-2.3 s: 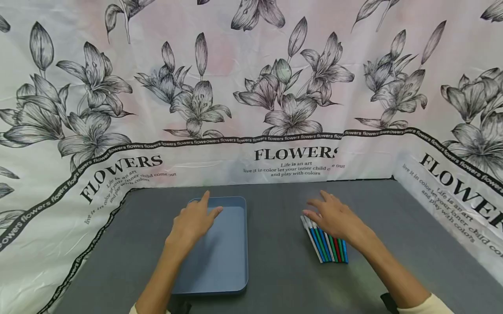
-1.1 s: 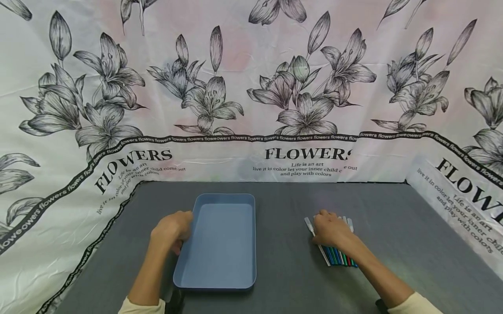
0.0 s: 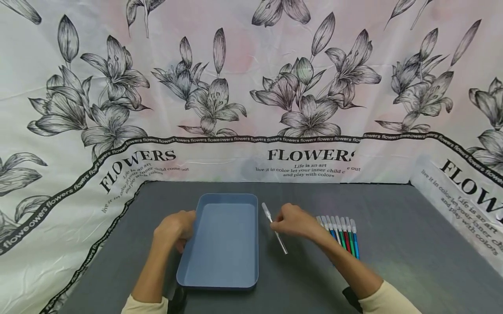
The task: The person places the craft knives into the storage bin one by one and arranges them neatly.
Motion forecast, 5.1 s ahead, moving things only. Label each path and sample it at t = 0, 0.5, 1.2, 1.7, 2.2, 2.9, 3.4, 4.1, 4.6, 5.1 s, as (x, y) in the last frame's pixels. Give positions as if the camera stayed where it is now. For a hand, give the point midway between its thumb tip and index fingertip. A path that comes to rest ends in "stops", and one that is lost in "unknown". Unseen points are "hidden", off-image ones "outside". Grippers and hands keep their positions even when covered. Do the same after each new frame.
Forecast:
silver craft knife: (275, 229) (232, 245) (193, 261) stops
right hand: (285, 225) (239, 245) (202, 255) (200, 255) (201, 255) (230, 228) (275, 223) (327, 241) stops

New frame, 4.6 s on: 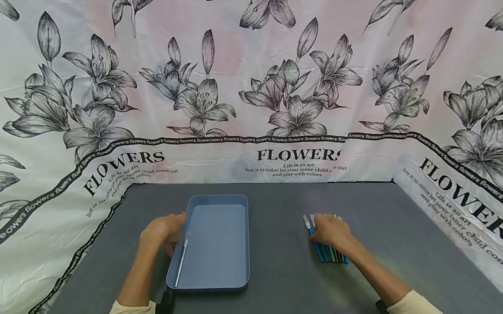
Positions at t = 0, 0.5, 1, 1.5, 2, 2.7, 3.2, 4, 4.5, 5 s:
blue craft knife: (314, 239) (313, 239) (309, 234) (292, 227) (267, 228) (226, 237) (202, 255) (187, 263) stops
right hand: (317, 237) (316, 237) (312, 235) (301, 228) (276, 227) (234, 235) (210, 249) (199, 263) (199, 266) (204, 256)

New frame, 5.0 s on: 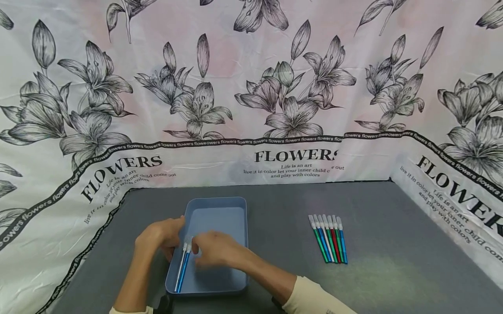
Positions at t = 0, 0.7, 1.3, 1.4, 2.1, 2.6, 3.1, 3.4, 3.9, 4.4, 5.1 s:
green craft knife: (318, 239) (318, 239) (318, 239) (318, 239) (318, 239) (319, 240) (316, 238) (316, 239) (313, 233) (294, 229) (255, 234)
right hand: (203, 259) (245, 226) (292, 222) (297, 222) (319, 232) (321, 237) (319, 237) (319, 237) (320, 233) (304, 231) (267, 236)

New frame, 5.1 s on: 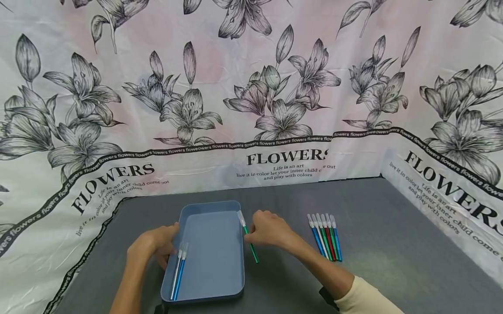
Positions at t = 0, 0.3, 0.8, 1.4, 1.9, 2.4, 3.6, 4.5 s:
green craft knife: (248, 236) (233, 244) (212, 258) (199, 269) (190, 272) (184, 273) stops
right hand: (260, 237) (244, 244) (222, 253) (204, 266) (201, 270) (200, 270) (244, 230) (312, 226)

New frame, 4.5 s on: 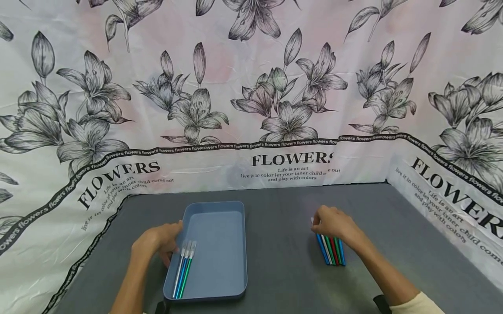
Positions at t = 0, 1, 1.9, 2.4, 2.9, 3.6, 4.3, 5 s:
blue craft knife: (321, 242) (318, 241) (313, 236) (300, 234) (271, 237) (233, 250) (205, 266) (190, 272)
right hand: (316, 228) (322, 236) (319, 233) (310, 230) (282, 232) (243, 245) (212, 261) (203, 270)

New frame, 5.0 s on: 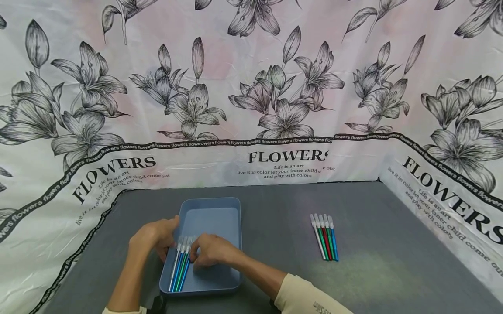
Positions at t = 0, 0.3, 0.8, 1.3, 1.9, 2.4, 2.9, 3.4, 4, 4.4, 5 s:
silver craft knife: (318, 237) (318, 237) (318, 237) (318, 237) (318, 237) (318, 237) (318, 237) (314, 237) (313, 235) (305, 229) (275, 226)
right hand: (200, 265) (199, 267) (208, 256) (237, 238) (270, 230) (300, 224) (319, 230) (320, 237) (318, 235) (313, 231) (285, 228)

